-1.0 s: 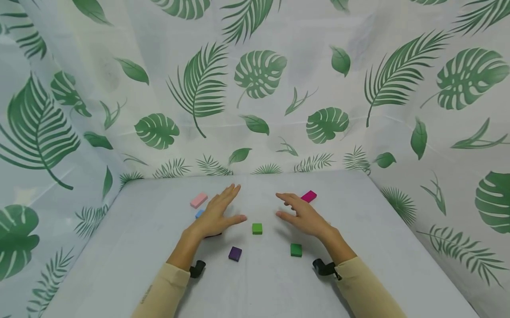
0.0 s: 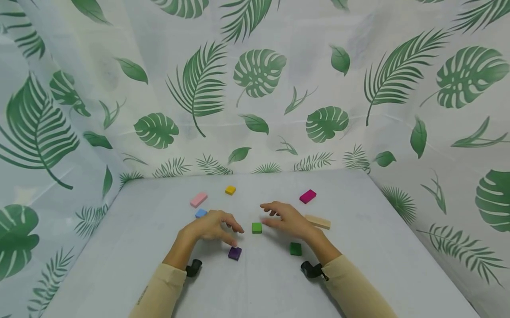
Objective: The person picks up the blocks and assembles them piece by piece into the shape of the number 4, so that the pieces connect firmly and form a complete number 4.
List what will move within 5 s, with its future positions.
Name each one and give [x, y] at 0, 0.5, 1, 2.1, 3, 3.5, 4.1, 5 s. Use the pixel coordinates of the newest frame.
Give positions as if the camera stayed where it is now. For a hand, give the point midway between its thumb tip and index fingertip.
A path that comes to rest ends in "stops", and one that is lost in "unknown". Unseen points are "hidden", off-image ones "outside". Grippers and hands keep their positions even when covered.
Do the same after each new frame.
small dark purple square block: [234, 254] [235, 252] [239, 252] [247, 244] [251, 244] [255, 240] stops
left hand: [248, 238] [244, 246] [246, 248] [253, 242] [257, 241] [261, 239] stops
right hand: [270, 215] [268, 225] [266, 227] [269, 226] [271, 225] [270, 226] stops

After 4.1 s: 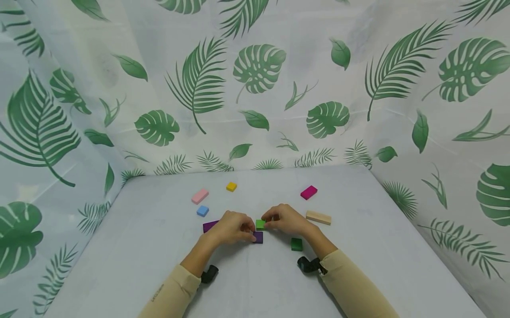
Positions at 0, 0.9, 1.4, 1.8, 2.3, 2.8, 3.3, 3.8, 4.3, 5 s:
dark green square block: [296, 244] [296, 244] [296, 244] [296, 244] [296, 244] [296, 244] [296, 245] [296, 244] [290, 236] [284, 230]
right hand: [272, 223] [270, 226] [270, 227] [270, 228] [270, 228] [289, 231] [302, 242] [306, 244] [300, 236] [295, 230]

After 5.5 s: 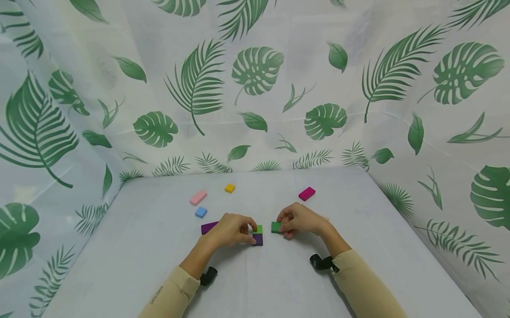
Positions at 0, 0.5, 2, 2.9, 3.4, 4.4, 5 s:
dark green square block: [277, 227] [273, 224] [261, 220] [258, 221] stops
right hand: [287, 227] [283, 223] [271, 218] [268, 220] [267, 221] [268, 220] [273, 214]

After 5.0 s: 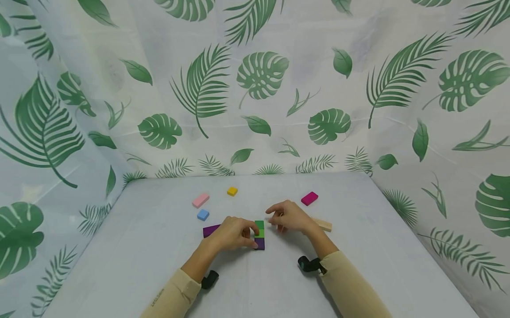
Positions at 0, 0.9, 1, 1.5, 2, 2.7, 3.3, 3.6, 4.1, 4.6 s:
right hand: [276, 217] [286, 209] [287, 209] [292, 206] [300, 211] [310, 211] [317, 215] [320, 219] stops

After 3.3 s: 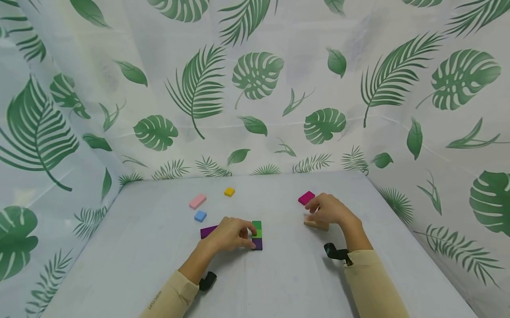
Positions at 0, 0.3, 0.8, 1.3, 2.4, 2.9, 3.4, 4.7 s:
long natural wood block: [316, 223] [316, 223] [316, 223] [310, 221] [286, 216] [281, 215] [275, 214] [266, 215]
right hand: [314, 214] [317, 218] [322, 221] [319, 220] [295, 214] [289, 213] [283, 213] [274, 214]

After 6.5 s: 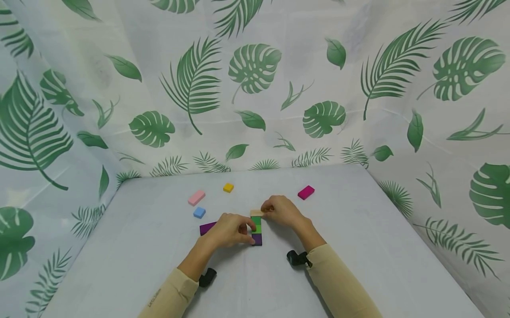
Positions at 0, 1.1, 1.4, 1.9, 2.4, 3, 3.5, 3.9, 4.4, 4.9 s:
left hand: [264, 236] [263, 236] [263, 236] [262, 236] [251, 222] [227, 209] [223, 209] [222, 217] [221, 224] [224, 225]
right hand: [270, 213] [270, 214] [270, 214] [270, 213] [270, 214] [271, 213] [270, 214] [270, 211] [266, 218] [265, 230]

